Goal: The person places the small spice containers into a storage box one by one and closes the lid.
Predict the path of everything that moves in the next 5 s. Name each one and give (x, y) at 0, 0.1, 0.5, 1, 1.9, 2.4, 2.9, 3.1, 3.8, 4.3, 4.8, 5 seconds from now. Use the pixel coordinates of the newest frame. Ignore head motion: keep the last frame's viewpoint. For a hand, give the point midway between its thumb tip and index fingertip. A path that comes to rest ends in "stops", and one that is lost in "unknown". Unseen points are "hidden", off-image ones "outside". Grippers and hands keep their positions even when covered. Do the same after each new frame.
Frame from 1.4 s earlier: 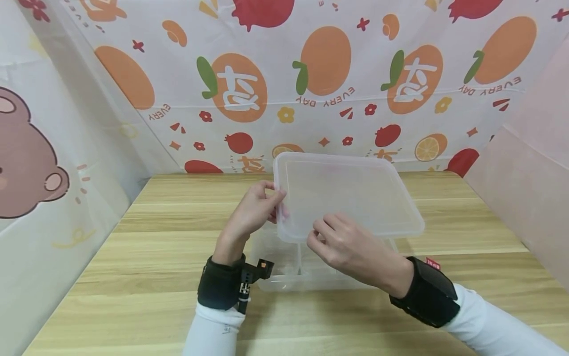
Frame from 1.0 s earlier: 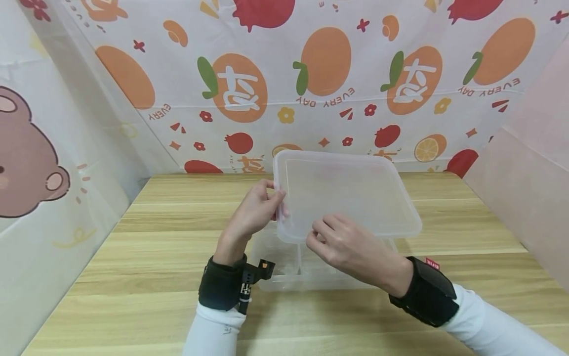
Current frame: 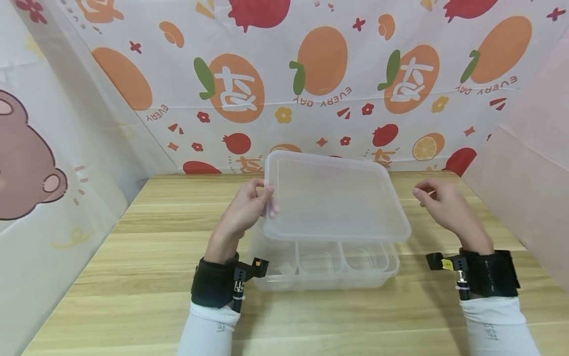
translucent plastic storage box lid: (333, 196) (334, 196) (332, 195) (333, 195) (329, 207) (325, 218) (324, 227) (324, 229) (322, 233) stops
left hand: (257, 188) (256, 188) (253, 187) (253, 188) (245, 207) (243, 220) (243, 228) (243, 229) (241, 233) (240, 235) (240, 235) (241, 227)
right hand: (399, 190) (396, 191) (386, 191) (385, 191) (382, 197) (378, 205) (374, 214) (372, 216) (368, 221) (368, 221) (367, 217) (367, 216)

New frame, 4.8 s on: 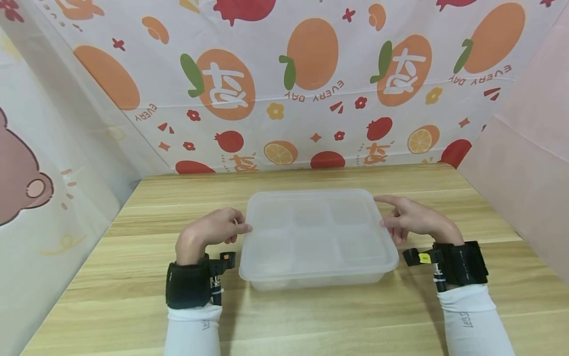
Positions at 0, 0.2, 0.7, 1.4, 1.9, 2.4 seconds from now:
left hand: (232, 235) (234, 226) (237, 219) stops

